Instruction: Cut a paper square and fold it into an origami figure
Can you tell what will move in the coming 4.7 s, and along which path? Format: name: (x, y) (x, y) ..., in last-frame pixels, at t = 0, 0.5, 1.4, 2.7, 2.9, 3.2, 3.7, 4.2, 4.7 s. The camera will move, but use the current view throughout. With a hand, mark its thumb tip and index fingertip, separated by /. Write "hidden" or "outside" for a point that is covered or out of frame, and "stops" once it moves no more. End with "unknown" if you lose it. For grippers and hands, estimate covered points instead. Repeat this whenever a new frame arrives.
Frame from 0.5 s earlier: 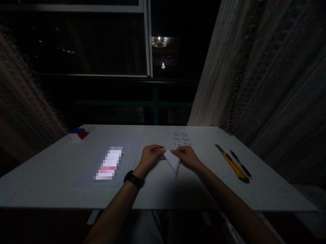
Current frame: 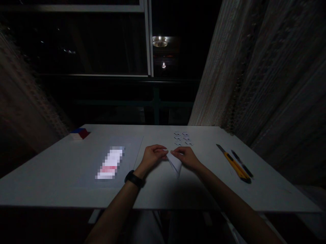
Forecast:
folded white paper: (175, 161) (177, 162) (181, 166) (175, 161) (176, 161) (176, 161) (176, 161) (176, 161) (174, 155)
right hand: (172, 153)/(172, 156) (172, 152)/(174, 156) (174, 154)/(176, 157) (172, 151)/(173, 154) (172, 151)/(173, 154) (172, 151)/(173, 154) (172, 151)/(173, 154) (173, 152)/(173, 152) (176, 148)/(176, 149)

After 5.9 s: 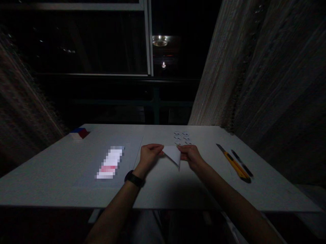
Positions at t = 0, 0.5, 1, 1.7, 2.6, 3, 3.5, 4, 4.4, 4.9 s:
folded white paper: (173, 154) (172, 152) (174, 152) (172, 151) (168, 167) (166, 165) (164, 164) (163, 162) stops
left hand: (165, 147)/(163, 146) (163, 146)/(162, 145) (164, 147)/(163, 146) (162, 145)/(160, 144) (171, 156)/(167, 161) (169, 153)/(165, 159) (167, 152)/(164, 156) (165, 151)/(163, 155) stops
right hand: (177, 147)/(178, 150) (176, 147)/(177, 151) (177, 147)/(179, 151) (175, 149)/(177, 153) (171, 164)/(178, 167) (171, 163)/(176, 167) (171, 164)/(175, 167) (171, 165)/(176, 169) (171, 166)/(176, 170) (171, 163)/(177, 167)

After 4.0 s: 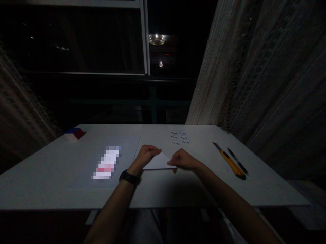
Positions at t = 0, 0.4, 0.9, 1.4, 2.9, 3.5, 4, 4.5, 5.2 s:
folded white paper: (160, 161) (160, 161) (159, 160) (158, 159) (159, 165) (161, 162) (167, 173) (173, 169) (164, 163)
left hand: (162, 150)/(160, 155) (162, 150)/(159, 156) (161, 149)/(158, 155) (160, 147)/(156, 153) (165, 154)/(159, 160) (164, 150)/(161, 157) (168, 163)/(166, 166) (166, 160)/(166, 165) (164, 150)/(160, 158)
right hand: (168, 165)/(173, 168) (168, 165)/(173, 169) (168, 162)/(174, 166) (170, 160)/(174, 165) (168, 161)/(172, 164) (169, 155)/(170, 156) (171, 165)/(173, 167) (179, 160)/(178, 160) (178, 158)/(177, 162)

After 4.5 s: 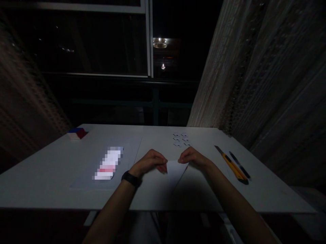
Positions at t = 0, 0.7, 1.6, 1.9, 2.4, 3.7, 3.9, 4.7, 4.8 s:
folded white paper: (175, 171) (166, 165) (164, 155) (163, 153) (164, 157) (175, 154) (175, 151) (168, 155) (168, 155)
left hand: (168, 162)/(167, 167) (165, 152)/(162, 159) (159, 146)/(163, 149) (161, 150)/(165, 148) (164, 152)/(163, 148) (171, 168)/(172, 148) (169, 156)/(172, 150) (163, 153)/(165, 151) (163, 153)/(165, 151)
right hand: (180, 162)/(179, 163) (179, 160)/(178, 165) (169, 161)/(168, 151) (170, 157)/(169, 149) (171, 153)/(168, 154) unknown

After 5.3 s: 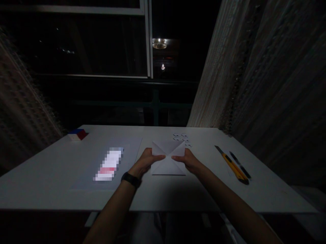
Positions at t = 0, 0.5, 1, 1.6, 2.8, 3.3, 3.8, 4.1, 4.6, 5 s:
folded white paper: (169, 158) (169, 159) (168, 159) (167, 161) (166, 153) (167, 153) (167, 148) (168, 149) (168, 148) (171, 145)
left hand: (165, 156)/(164, 152) (165, 158)/(165, 153) (165, 158)/(165, 151) (162, 153)/(163, 150) (164, 151)/(160, 144) (163, 150)/(164, 146) (162, 148)/(164, 142) (163, 149)/(165, 142) (161, 146)/(163, 141) (170, 152)/(166, 141)
right hand: (174, 159)/(171, 151) (175, 161)/(172, 153) (175, 160)/(171, 153) (175, 157)/(171, 154) (173, 149)/(172, 149) (170, 152)/(167, 150) (168, 144)/(167, 144) (170, 145)/(168, 144) (171, 144)/(170, 145) (174, 142)/(173, 143)

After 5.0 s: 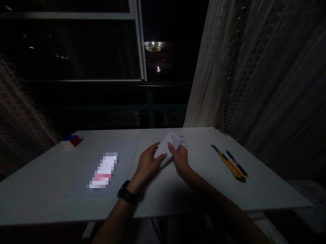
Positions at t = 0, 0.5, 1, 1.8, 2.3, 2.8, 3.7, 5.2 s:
left hand: (165, 155)/(161, 143) (162, 152)/(163, 142) (165, 148)/(165, 141) (163, 149)/(164, 143) (163, 149)/(164, 143) (164, 150)/(164, 143) (165, 150)/(165, 144) (159, 149)/(157, 144)

